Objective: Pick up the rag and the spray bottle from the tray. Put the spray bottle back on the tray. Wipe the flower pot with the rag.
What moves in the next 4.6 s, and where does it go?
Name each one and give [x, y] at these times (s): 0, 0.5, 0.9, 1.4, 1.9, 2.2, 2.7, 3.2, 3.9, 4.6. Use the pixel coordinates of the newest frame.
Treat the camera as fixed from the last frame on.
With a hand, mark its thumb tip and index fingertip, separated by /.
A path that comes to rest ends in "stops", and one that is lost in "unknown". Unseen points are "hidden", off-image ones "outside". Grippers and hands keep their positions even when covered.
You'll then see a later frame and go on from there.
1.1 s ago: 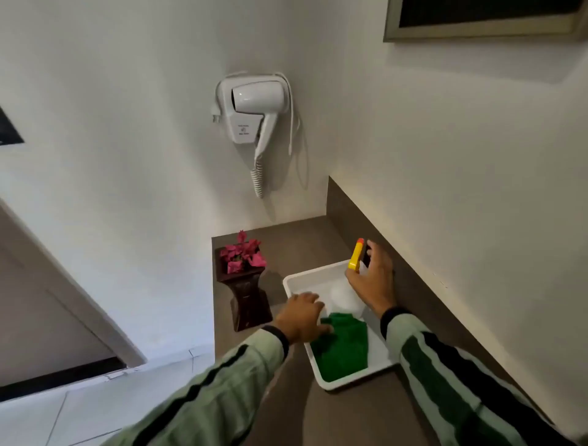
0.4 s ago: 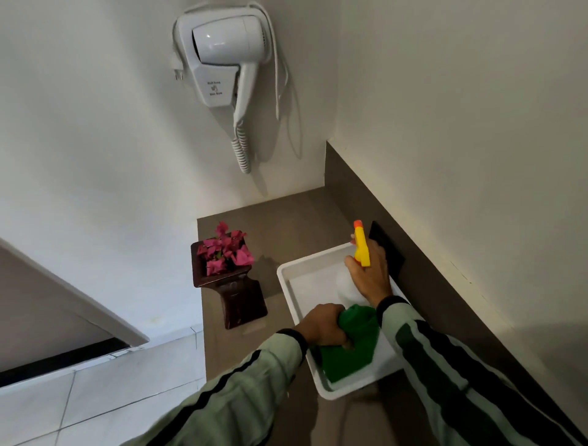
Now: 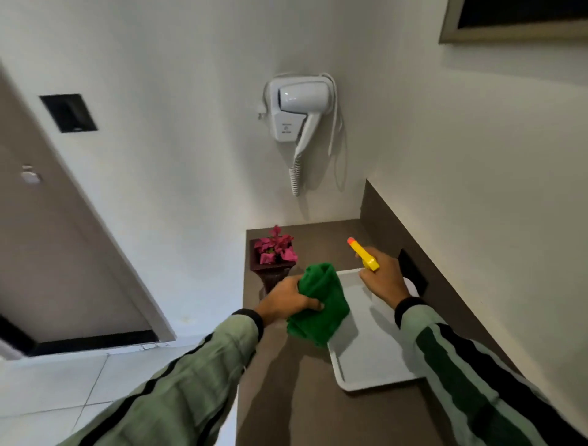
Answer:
green rag: [321, 304] [187, 302] [211, 316] [245, 330] [267, 320] [298, 323] [283, 280] [268, 286] [276, 290] [285, 301]
white spray bottle with yellow trigger head: [371, 269] [332, 295] [370, 315] [380, 305] stops
left hand: [321, 307]/[319, 292] [192, 299]/[181, 289] [210, 313]/[208, 301] [239, 325]/[240, 312] [258, 313]/[264, 302] [244, 268]/[232, 245] [261, 267]/[256, 236] stops
right hand: [368, 273]/[359, 264] [331, 298]/[329, 305] [350, 287]/[359, 290] [375, 288]/[389, 283] [270, 324]/[272, 309] [301, 321]/[317, 303] [270, 292]/[300, 274] [245, 306]/[263, 279] [256, 301]/[276, 282] [266, 308]/[286, 295]

